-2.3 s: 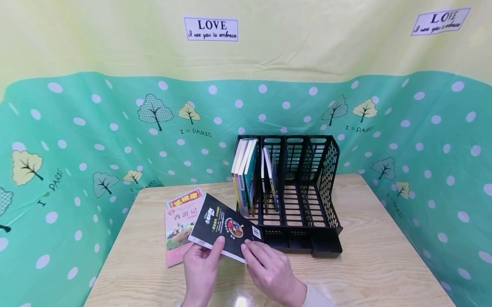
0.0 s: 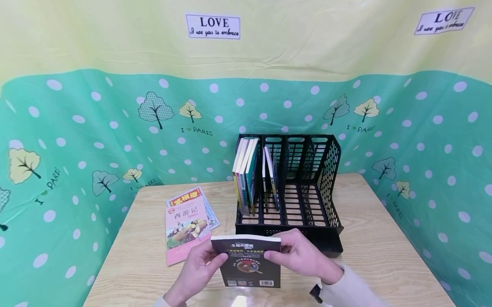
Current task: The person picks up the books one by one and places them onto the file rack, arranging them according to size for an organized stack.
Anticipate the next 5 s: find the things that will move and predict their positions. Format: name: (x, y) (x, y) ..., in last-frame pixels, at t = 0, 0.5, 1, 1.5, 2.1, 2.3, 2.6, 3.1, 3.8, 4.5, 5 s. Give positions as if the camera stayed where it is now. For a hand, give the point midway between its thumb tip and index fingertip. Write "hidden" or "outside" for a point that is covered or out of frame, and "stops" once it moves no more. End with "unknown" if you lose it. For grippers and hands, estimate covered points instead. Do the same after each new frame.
black paperback book: (248, 260) (264, 238) (292, 207) (313, 181) (307, 171) (305, 168) (300, 167) (294, 169) (291, 174) stops
pink illustrated book: (188, 229) (188, 229) (188, 229) (188, 229) (187, 226) (187, 225) (187, 225) (190, 224) (193, 220) (195, 218) (206, 212)
left hand: (226, 254) (199, 242) (171, 250) (177, 251) (173, 250) (169, 248) (166, 245) (167, 244) (169, 245) (170, 243) (181, 241)
right hand: (261, 256) (278, 236) (308, 208) (329, 184) (314, 175) (306, 174) (300, 174) (294, 174) (289, 176) (289, 179) (280, 190)

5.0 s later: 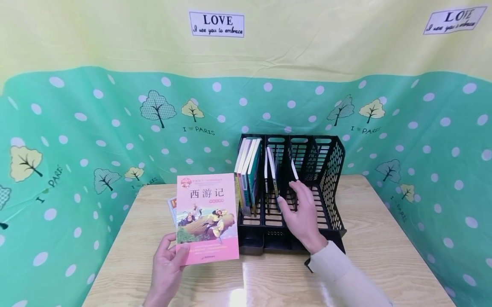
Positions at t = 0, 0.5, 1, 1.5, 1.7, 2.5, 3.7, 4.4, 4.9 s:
pink illustrated book: (207, 218) (222, 215) (230, 216) (234, 217) (234, 216) (234, 227) (224, 234) (223, 230) (230, 235)
left hand: (182, 242) (196, 239) (205, 241) (209, 241) (209, 240) (205, 238) (204, 238) (199, 234) (207, 239)
right hand: (282, 192) (262, 214) (250, 234) (249, 237) (249, 238) (254, 245) (250, 249) (245, 256) (251, 245)

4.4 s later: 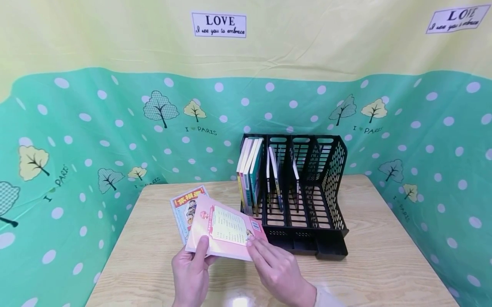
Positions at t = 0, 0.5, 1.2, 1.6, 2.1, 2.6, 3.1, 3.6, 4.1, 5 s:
pink illustrated book: (225, 229) (232, 234) (242, 261) (249, 274) (253, 276) (266, 261) (294, 227) (318, 196) (329, 180) (333, 166)
left hand: (202, 232) (210, 238) (220, 260) (225, 269) (229, 265) (226, 258) (200, 242) (183, 237) (187, 236) (188, 235)
right hand: (247, 254) (254, 244) (266, 236) (268, 273) (263, 277) (278, 266) (303, 233) (326, 201) (339, 184) (342, 171)

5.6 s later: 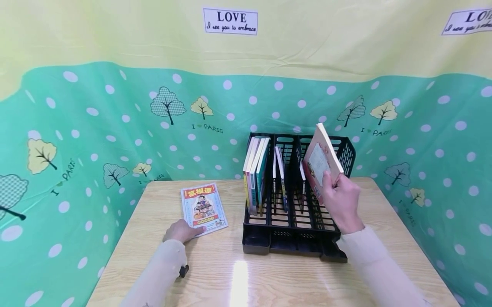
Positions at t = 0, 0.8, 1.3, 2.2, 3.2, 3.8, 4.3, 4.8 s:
pink illustrated book: (321, 164) (311, 163) (308, 168) (306, 171) (306, 179) stops
light blue book with red and yellow title: (204, 209) (205, 207) (208, 209) (207, 211) (217, 210) (221, 210) (220, 209) (230, 211)
left hand: (191, 231) (189, 225) (191, 227) (188, 235) (195, 236) (198, 236) (198, 237) (208, 239)
right hand: (326, 170) (311, 178) (307, 185) (305, 189) (309, 191) (303, 204) (286, 216) (271, 226)

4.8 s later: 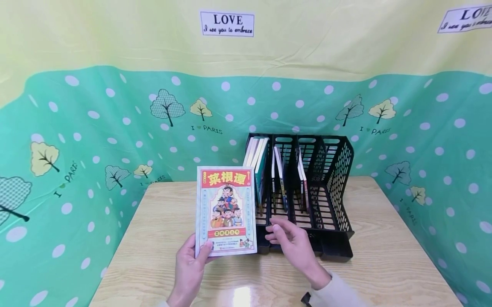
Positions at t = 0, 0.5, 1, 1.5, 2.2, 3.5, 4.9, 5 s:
light blue book with red and yellow title: (226, 210) (234, 215) (239, 218) (244, 223) (246, 225) (254, 236) (233, 247) (233, 247)
left hand: (207, 238) (214, 242) (220, 246) (224, 249) (226, 251) (229, 250) (219, 245) (219, 246)
right hand: (270, 225) (262, 232) (257, 238) (255, 242) (258, 245) (267, 253) (252, 269) (250, 271)

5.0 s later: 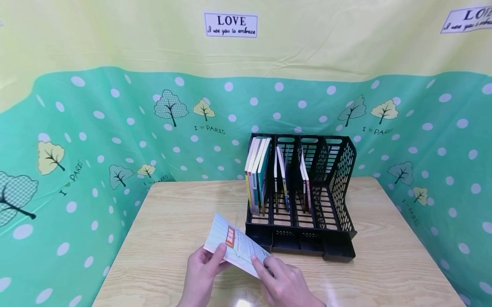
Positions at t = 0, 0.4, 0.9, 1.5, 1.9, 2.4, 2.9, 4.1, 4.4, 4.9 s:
light blue book with red and yellow title: (236, 246) (236, 250) (234, 248) (237, 252) (241, 256) (247, 267) (253, 278) (260, 278) (269, 269) (289, 249)
left hand: (222, 245) (220, 246) (217, 246) (219, 248) (223, 251) (229, 261) (233, 270) (238, 265) (243, 259) (244, 246)
right hand: (253, 270) (248, 275) (244, 279) (258, 261) (265, 249) (270, 240) (268, 266) (273, 271) (282, 264) (304, 250)

